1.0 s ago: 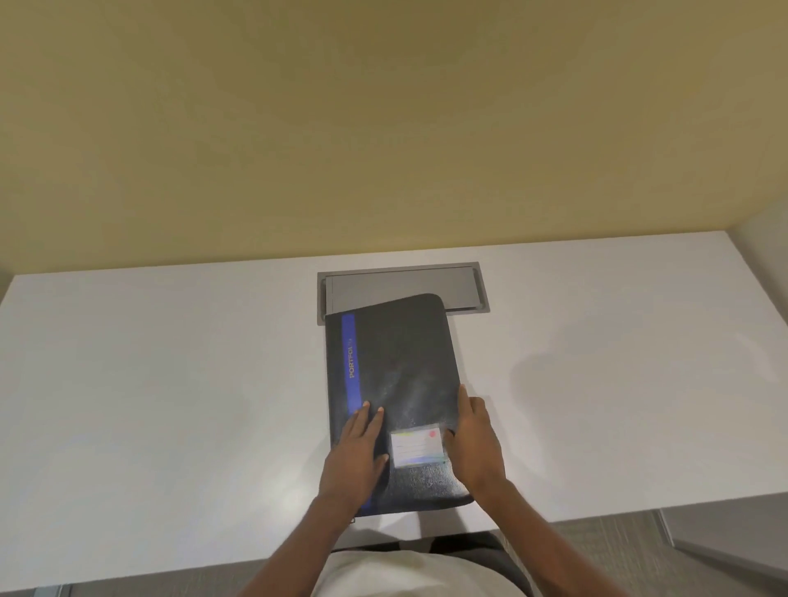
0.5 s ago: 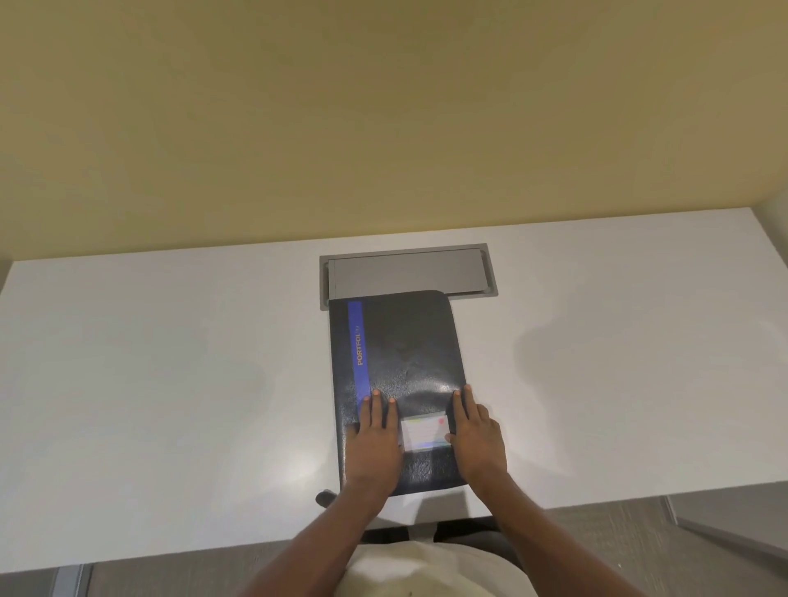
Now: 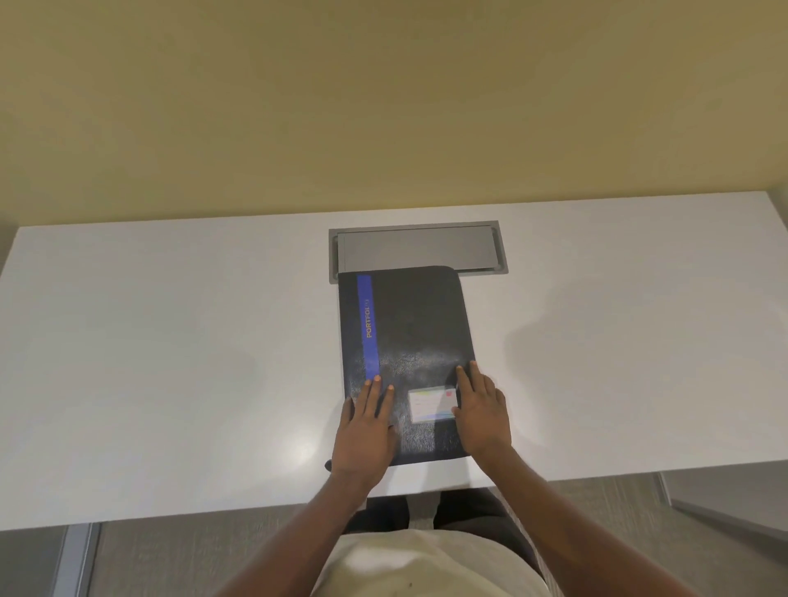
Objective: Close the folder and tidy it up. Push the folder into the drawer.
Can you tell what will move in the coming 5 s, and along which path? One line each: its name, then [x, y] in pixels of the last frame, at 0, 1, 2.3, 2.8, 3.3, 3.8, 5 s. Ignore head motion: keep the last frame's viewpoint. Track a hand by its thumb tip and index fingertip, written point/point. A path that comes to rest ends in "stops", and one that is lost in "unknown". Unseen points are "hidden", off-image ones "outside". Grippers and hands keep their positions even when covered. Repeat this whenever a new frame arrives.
left hand: [392, 422]/[388, 383] [350, 476]/[351, 475] [344, 480]/[345, 478] [451, 466]/[439, 396] [460, 461]/[457, 389] [457, 459]/[458, 396] [431, 286]/[415, 260]
right hand: [458, 408]/[462, 366] [367, 514]/[374, 506] [481, 459]/[483, 467] [481, 462]/[481, 469] [489, 454]/[492, 462] [496, 397]/[496, 392] [480, 336]/[483, 345]

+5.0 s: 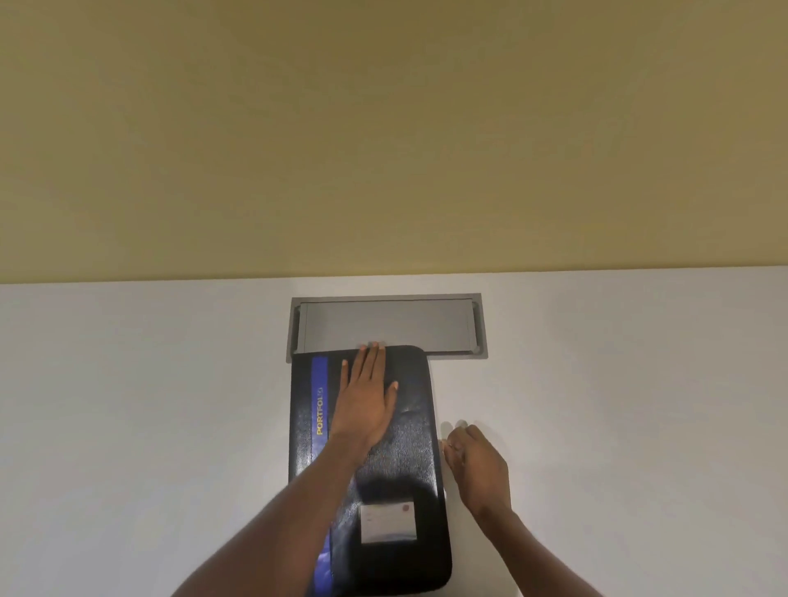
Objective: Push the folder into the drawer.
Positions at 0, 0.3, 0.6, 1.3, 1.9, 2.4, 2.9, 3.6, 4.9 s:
black portfolio folder with blue stripe: [367, 463] [368, 458] [367, 457] [364, 451] [357, 447] [357, 451] [357, 454] [361, 475] [350, 395]
left hand: [393, 379]/[378, 345] [396, 365]/[384, 340] [391, 361]/[384, 345] [396, 361]/[389, 347] [394, 358]/[389, 344] [405, 385]/[397, 374] [368, 370]/[373, 375] [322, 454]/[305, 417] [290, 378]/[296, 372]
right hand: [446, 441]/[449, 452] [447, 443]/[449, 451] [446, 414]/[449, 415] [416, 337]/[416, 336] [353, 331]/[352, 332] [314, 336]/[306, 340] [324, 334]/[323, 323] [380, 438]/[401, 400] [401, 380]/[404, 369]

